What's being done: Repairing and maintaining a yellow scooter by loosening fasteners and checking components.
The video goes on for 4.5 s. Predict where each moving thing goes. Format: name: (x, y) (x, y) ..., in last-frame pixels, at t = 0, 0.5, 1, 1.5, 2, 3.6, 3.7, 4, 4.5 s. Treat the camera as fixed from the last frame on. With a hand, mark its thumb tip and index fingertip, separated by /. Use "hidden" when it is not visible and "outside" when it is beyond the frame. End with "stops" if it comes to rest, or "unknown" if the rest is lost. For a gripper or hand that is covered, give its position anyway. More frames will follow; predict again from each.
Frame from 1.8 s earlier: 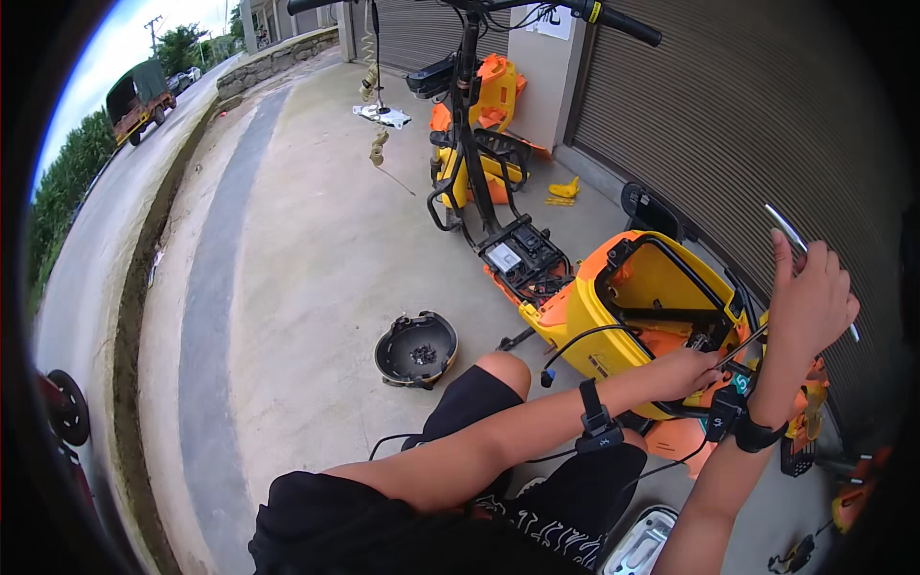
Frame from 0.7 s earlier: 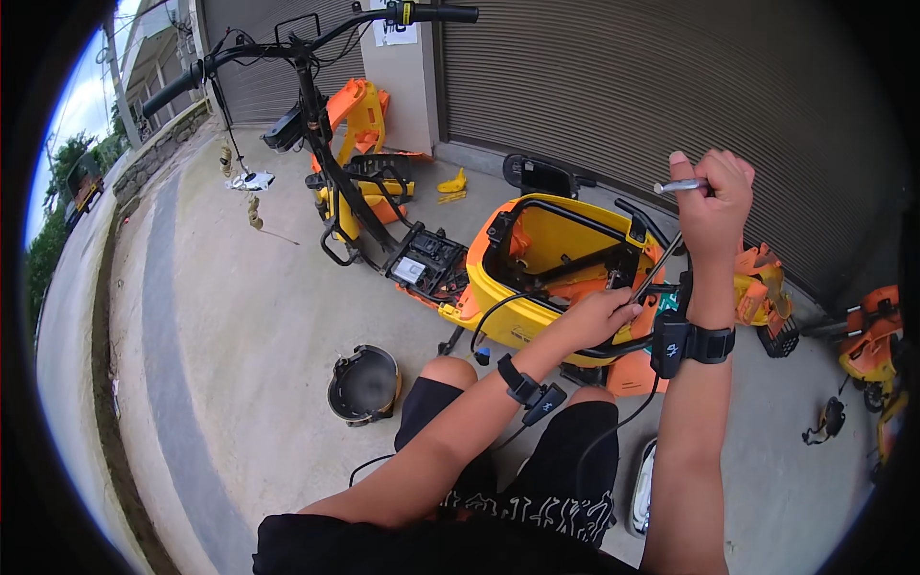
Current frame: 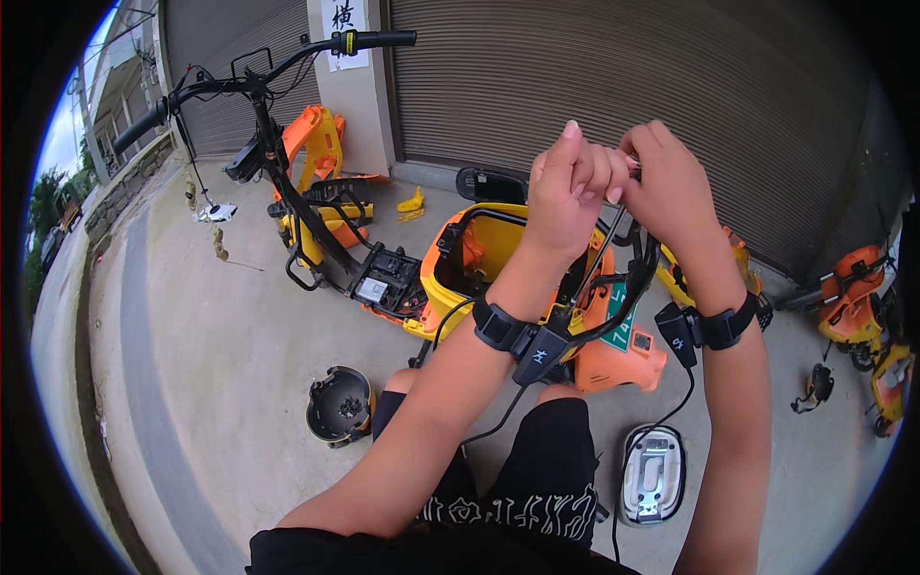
silver T-handle socket wrench: (609, 234) (610, 237) (604, 283) hidden hidden (605, 215) (610, 217) (618, 216) (603, 215)
left hand: (567, 122)/(572, 185) (606, 148)/(580, 191) (664, 198)/(629, 220) (724, 219)/(690, 238) (711, 236)/(665, 243) (583, 288)/(585, 295) (584, 290)/(586, 295) (584, 296)/(586, 289) (576, 294)/(582, 292)
right hand: (622, 166)/(631, 157) (598, 141)/(621, 165) (601, 166)/(610, 167) (606, 139)/(622, 161) (631, 131)/(613, 145) (578, 208)/(579, 198) (580, 211)/(585, 202) (611, 220)/(589, 222) (604, 221)/(588, 217)

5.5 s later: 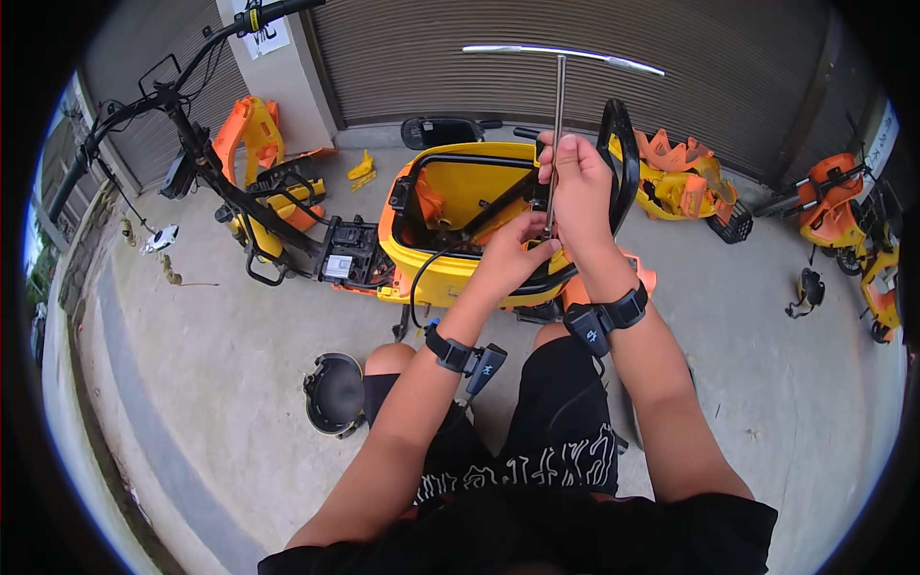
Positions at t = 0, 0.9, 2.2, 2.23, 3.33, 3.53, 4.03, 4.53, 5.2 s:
silver T-handle socket wrench: (556, 132) (567, 126) (571, 138) (571, 136) (592, 119) (638, 101) (640, 155) (641, 148) (641, 130)
small metal bolt: hidden hidden hidden hidden (543, 240) (532, 216) (318, 321) hidden hidden
left hand: (557, 243)/(551, 224) (553, 261)/(545, 226) (547, 258)/(547, 225) (547, 259)/(548, 225) (549, 257)/(551, 230) (545, 245)/(540, 226) (307, 320)/(309, 311) (325, 392)/(330, 393) (475, 220)/(468, 226)
right hand: (558, 137)/(543, 140) (562, 128)/(555, 124) (577, 124)/(565, 124) (576, 125)/(563, 125) (616, 96)/(587, 110) (673, 57)/(640, 65) (658, 74)/(638, 73) (657, 77)/(642, 81) (663, 73)/(640, 83)

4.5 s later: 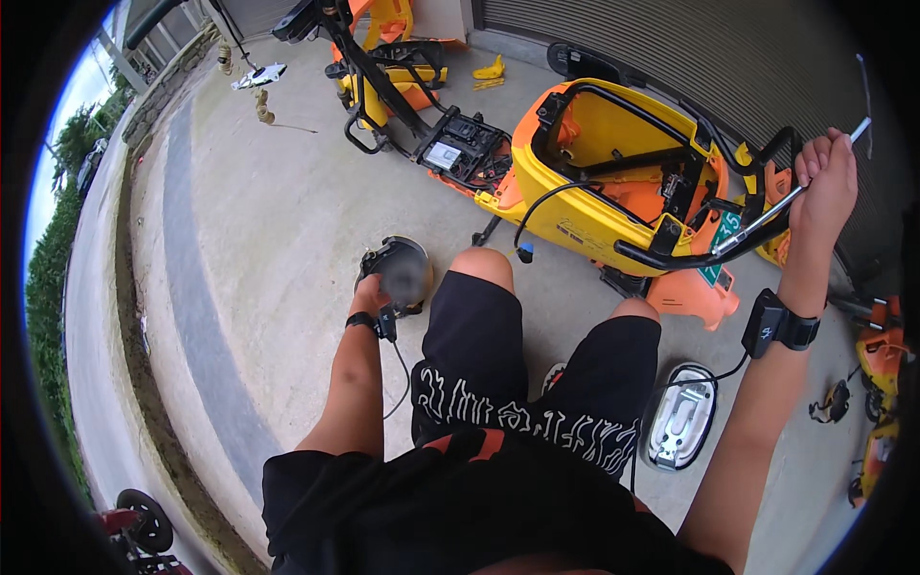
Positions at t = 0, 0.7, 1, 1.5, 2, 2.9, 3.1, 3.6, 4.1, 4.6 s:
silver T-handle socket wrench: (799, 188) (811, 175) (783, 92) (768, 83) (773, 84) (758, 56) (762, 51) (740, 72) (752, 77) (755, 79)
left hand: (380, 274)/(385, 275) (619, 168)/(606, 170) (616, 179)/(598, 187) (617, 181)/(600, 189) (620, 183)/(601, 193) (619, 183)/(602, 193) (617, 184)/(600, 192) (614, 182)/(597, 189) (608, 181)/(591, 190) (608, 180)/(590, 189)
right hand: (838, 137)/(823, 131) (848, 139)/(826, 134) (815, 51)/(783, 65) (779, 53)/(762, 71) (783, 54)/(765, 72) (759, 37)/(780, 40) (759, 35)/(795, 37) (749, 17)/(761, 26) (743, 18)/(774, 55) (766, 25)/(782, 48)

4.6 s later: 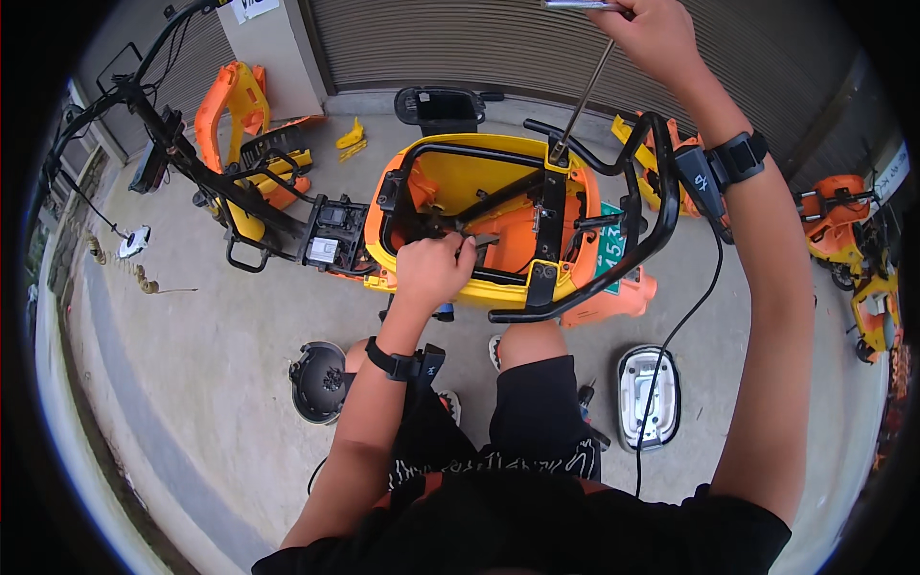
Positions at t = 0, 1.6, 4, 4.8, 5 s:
silver T-handle socket wrench: (594, 75) (52, 208) hidden (174, 306) (290, 253)
yellow and orange scooter: (374, 233) (381, 256) (382, 243) (391, 236) (390, 217)
right hand: (593, 4)/(621, 22) (647, 196)/(651, 159) (668, 146)/(678, 130) (669, 150)/(679, 132) (662, 157)/(675, 137)

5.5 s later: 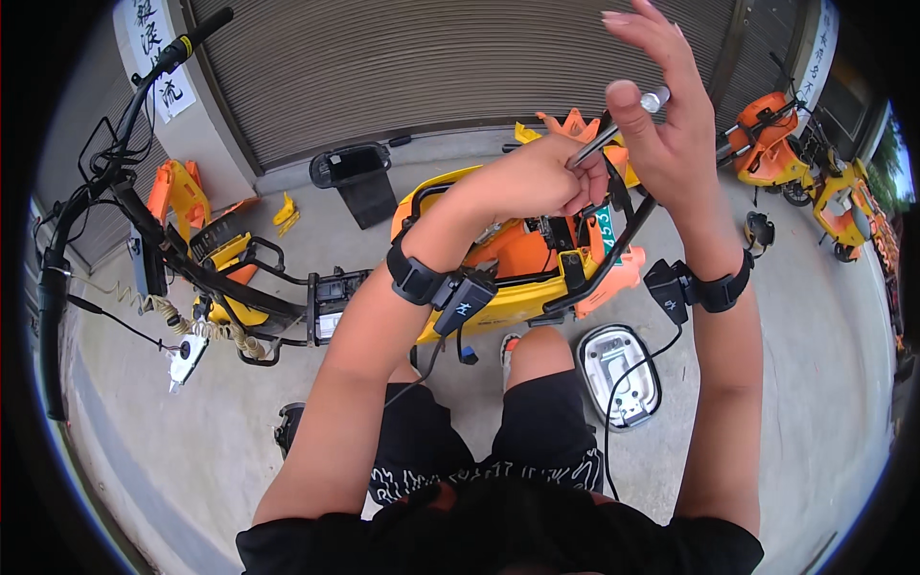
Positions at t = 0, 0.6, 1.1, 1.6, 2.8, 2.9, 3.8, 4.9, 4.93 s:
silver T-handle socket wrench: (601, 139) (587, 94) (579, 96) (585, 94) (564, 100) (563, 101) (552, 132) (567, 86) (572, 85)
left hand: (567, 186)/(590, 190) (505, 260)/(491, 276) (497, 263)/(485, 274) (497, 264)/(486, 277) (482, 208)/(484, 217) (471, 142)/(481, 152) (585, 44)/(548, 41) (549, 159)/(545, 155) (549, 159)/(545, 155)
right hand: (592, 102)/(613, 40) (586, 29)/(612, 36) (572, 34)/(597, 38) (576, 26)/(602, 35) (559, 32)/(573, 38) (560, 32)/(573, 38) (547, 26)/(561, 39) (600, 37)/(571, 45) (603, 40)/(575, 46)

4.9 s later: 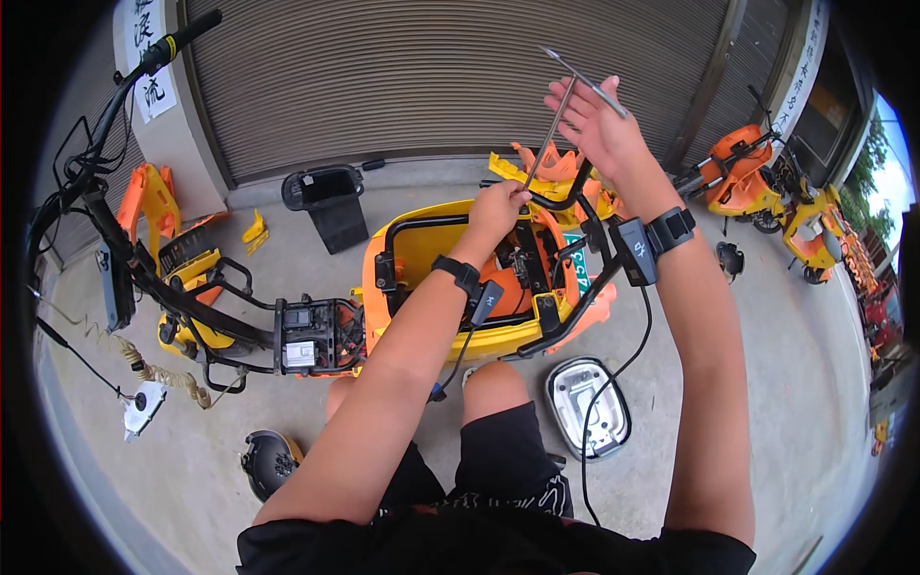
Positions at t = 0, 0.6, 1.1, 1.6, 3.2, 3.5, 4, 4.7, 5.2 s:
silver T-handle socket wrench: (556, 122) (545, 127) (542, 125) (536, 129) (555, 121) (552, 126) (556, 133) (557, 141) (554, 140)
left hand: (527, 195)/(522, 191) (526, 198)/(519, 185) (523, 208)/(516, 195) (522, 212)/(513, 199) (525, 211)/(514, 208) (524, 211)/(513, 209) (525, 211)/(519, 206) (524, 212)/(510, 207) (522, 212)/(510, 207)
right hand: (595, 78)/(565, 82) (536, 118)/(544, 114) (536, 111)/(539, 105) (537, 106)/(537, 106) (571, 86)/(557, 84) (571, 88)/(559, 87) (573, 96)/(562, 94) (574, 104)/(563, 102) (566, 102)/(557, 102)

